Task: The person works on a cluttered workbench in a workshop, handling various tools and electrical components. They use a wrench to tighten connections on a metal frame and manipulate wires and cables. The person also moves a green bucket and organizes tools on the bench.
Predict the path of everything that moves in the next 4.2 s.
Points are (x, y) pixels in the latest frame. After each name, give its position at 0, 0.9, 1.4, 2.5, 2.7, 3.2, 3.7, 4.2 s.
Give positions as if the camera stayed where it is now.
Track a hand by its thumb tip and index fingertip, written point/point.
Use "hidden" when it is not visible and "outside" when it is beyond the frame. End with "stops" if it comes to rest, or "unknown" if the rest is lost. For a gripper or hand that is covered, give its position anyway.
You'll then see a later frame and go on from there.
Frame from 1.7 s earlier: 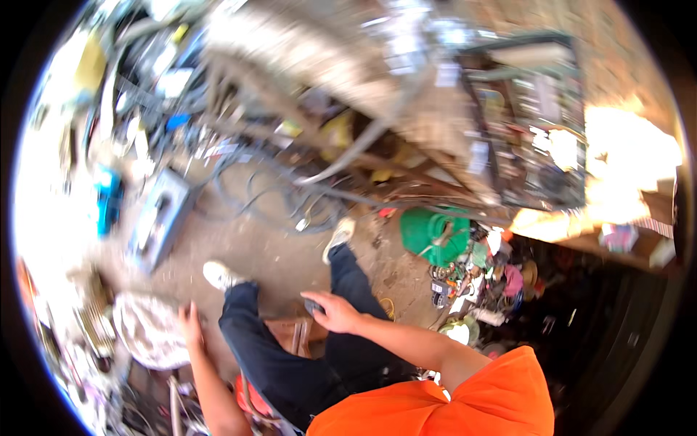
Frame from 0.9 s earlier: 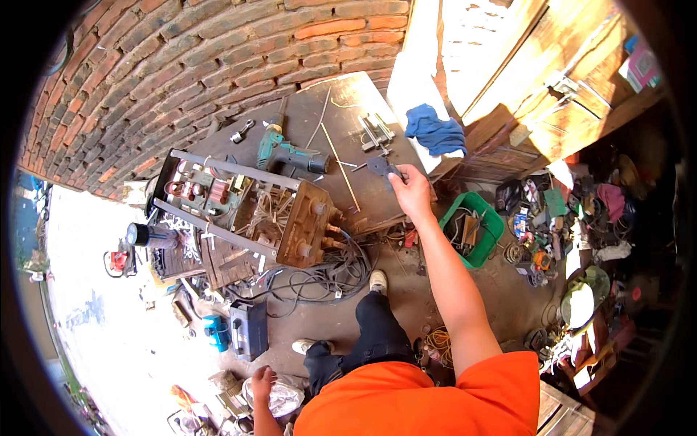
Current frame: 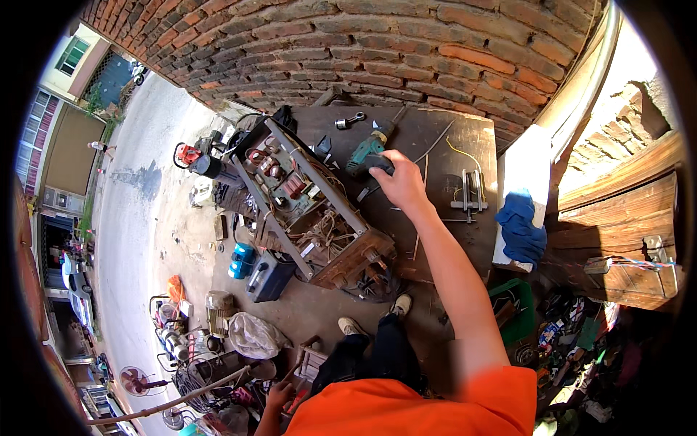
small dark grey part: (379, 163) (360, 117) (336, 312) (280, 301) hidden hidden hidden hidden
left hand: (290, 384)/(292, 384) (331, 413)/(335, 414) (292, 365)/(295, 368) (277, 395)/(283, 398) (253, 365)/(267, 368) (287, 347)/(282, 337) (296, 334)/(296, 328) (285, 336)/(287, 333)
right hand: (375, 170)/(383, 158) (353, 125)/(363, 119) (334, 314)/(335, 291) (277, 306)/(283, 302) (323, 321)/(331, 319) (414, 328)/(419, 325) (413, 331)/(417, 328) (388, 272)/(395, 274)

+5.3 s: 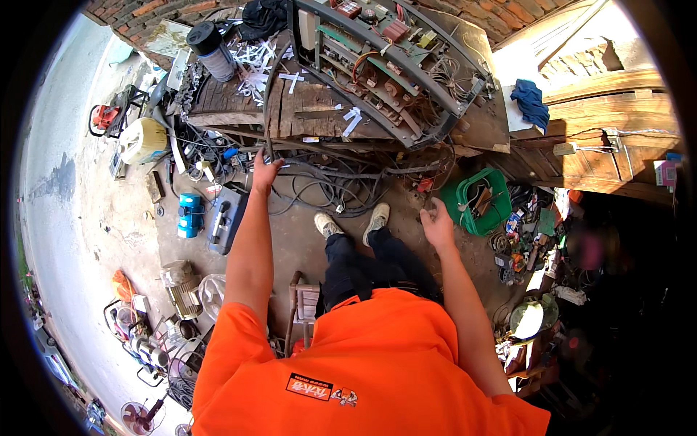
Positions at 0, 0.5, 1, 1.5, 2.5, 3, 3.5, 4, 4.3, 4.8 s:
grey power cable with plug: (268, 147) (374, 203) (344, 329) (380, 313) (525, 311) (484, 281) (481, 315) (463, 341) (489, 164) (586, 65)
left hand: (280, 160)/(266, 150) (371, 217)/(379, 222) (227, 262)/(255, 260) (133, 195)/(151, 197) (440, 282)/(440, 259) (349, 247)/(324, 244) (260, 247)/(254, 243) (78, 247)/(89, 246) unknown
right hand: (423, 210)/(433, 201) (423, 244)/(412, 254) (442, 206)/(435, 207) (394, 268)/(398, 269) (436, 277)/(444, 268) (477, 248)/(476, 249) (585, 257)/(573, 265) (597, 250)/(592, 260) (586, 241)/(583, 245) (593, 250)/(587, 255)

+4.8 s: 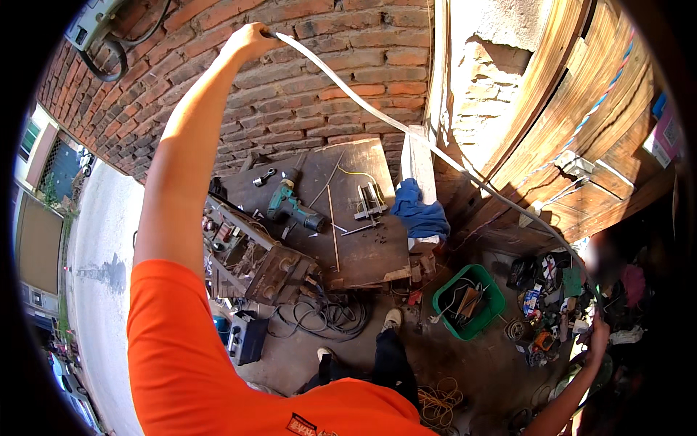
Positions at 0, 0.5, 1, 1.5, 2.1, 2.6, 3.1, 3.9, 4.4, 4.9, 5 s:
grey power cable with plug: (408, 131) (423, 157) (434, 174) (489, 262) (460, 291) (433, 276) (459, 265) (371, 123) (350, 129) stops
hanging power socket strip: (529, 214) (529, 214) (529, 214) (529, 214) (515, 233) (515, 246) (512, 236) (526, 216) stops
left hand: (285, 42)/(266, 35) (391, 84)/(367, 83) (402, 139)/(391, 130) (511, 263)/(510, 258) (518, 234)/(520, 217) (528, 232)/(514, 228) (529, 232)/(516, 226) (355, 344)/(352, 342) (308, 364)/(312, 365) (233, 313)/(237, 310) (219, 295)/(222, 288)
right hand: (599, 312)/(593, 321) (553, 333)/(549, 337) (529, 305)/(524, 297) (541, 278)/(544, 280) (536, 279)/(529, 280) (520, 254)/(510, 263) (514, 239)/(504, 245) (517, 226)/(526, 237) (496, 252)/(498, 260) (446, 327)/(449, 330) (438, 336)/(442, 338)

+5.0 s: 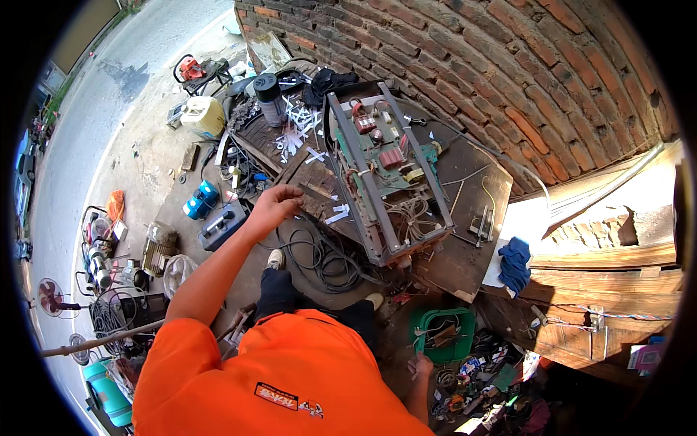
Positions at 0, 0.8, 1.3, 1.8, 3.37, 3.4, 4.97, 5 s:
left hand: (296, 201)/(301, 194) (339, 153)/(354, 134) (337, 149)/(352, 138) (246, 237)/(251, 240) (316, 277)/(316, 273) (322, 272)/(322, 268) (313, 372)/(315, 362) (308, 365)/(311, 355)
right hand: (419, 351)/(418, 353) (314, 433)/outside (303, 426)/(306, 428) (287, 391)/(287, 394) (314, 351)/(316, 348) (313, 351)/(315, 349) outside outside

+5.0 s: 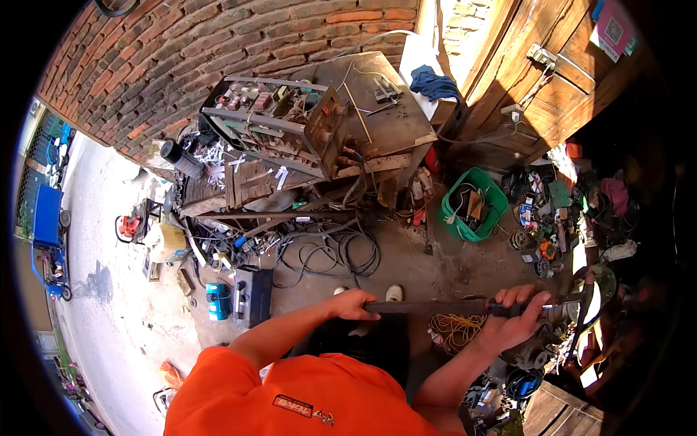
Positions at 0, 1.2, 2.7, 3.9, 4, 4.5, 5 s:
teal cordless drill: hidden hidden (308, 85) (308, 85) (308, 85) (308, 85) (301, 101)
TIG welding torch with hose: (510, 308) (460, 266) (458, 191) (347, 90) (361, 73) (349, 105) (258, 224)
left hand: (376, 318)/(371, 309) (302, 359)/(305, 363) (423, 239)/(421, 246) (326, 203)/(327, 209) (345, 206)/(346, 211) (394, 138)/(385, 142) (333, 204)/(335, 222)
right hand: (547, 296)/(537, 286) (501, 244)/(449, 236) (497, 172)/(451, 159) (341, 99)/(351, 96) (349, 78)/(353, 83) (350, 95)/(337, 100) (319, 122)/(326, 110)

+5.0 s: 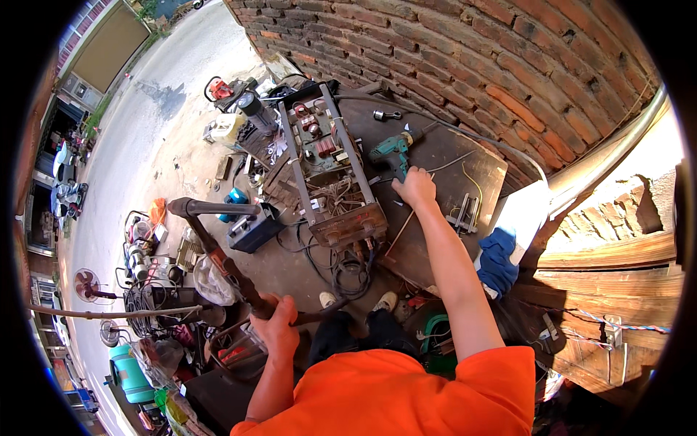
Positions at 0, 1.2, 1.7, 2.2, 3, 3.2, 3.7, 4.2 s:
open-frame welding machine: (330, 166) (334, 162) (322, 155) (314, 153) (321, 153) stops
teal cordless drill: (396, 150) hidden hidden hidden (446, 171) stops
TIG welding torch with hose: (227, 265) (277, 231) (232, 198) (223, 174) (375, 348) (412, 367) (427, 386) (419, 386)
left hand: (286, 297)/(277, 308) (326, 245)/(313, 254) (275, 216)/(270, 227) (247, 196)/(245, 205) (350, 370)/(358, 354) (352, 376)/(347, 369) (339, 357)/(333, 349) (303, 347)/(299, 339)
right hand: (394, 183)/(412, 176) (328, 84)/(333, 89) (359, 74)/(365, 80) (369, 74)/(374, 80) (366, 362)/(358, 340) (417, 378)/(409, 352) (447, 388)/(435, 378) (443, 389)/(429, 379)

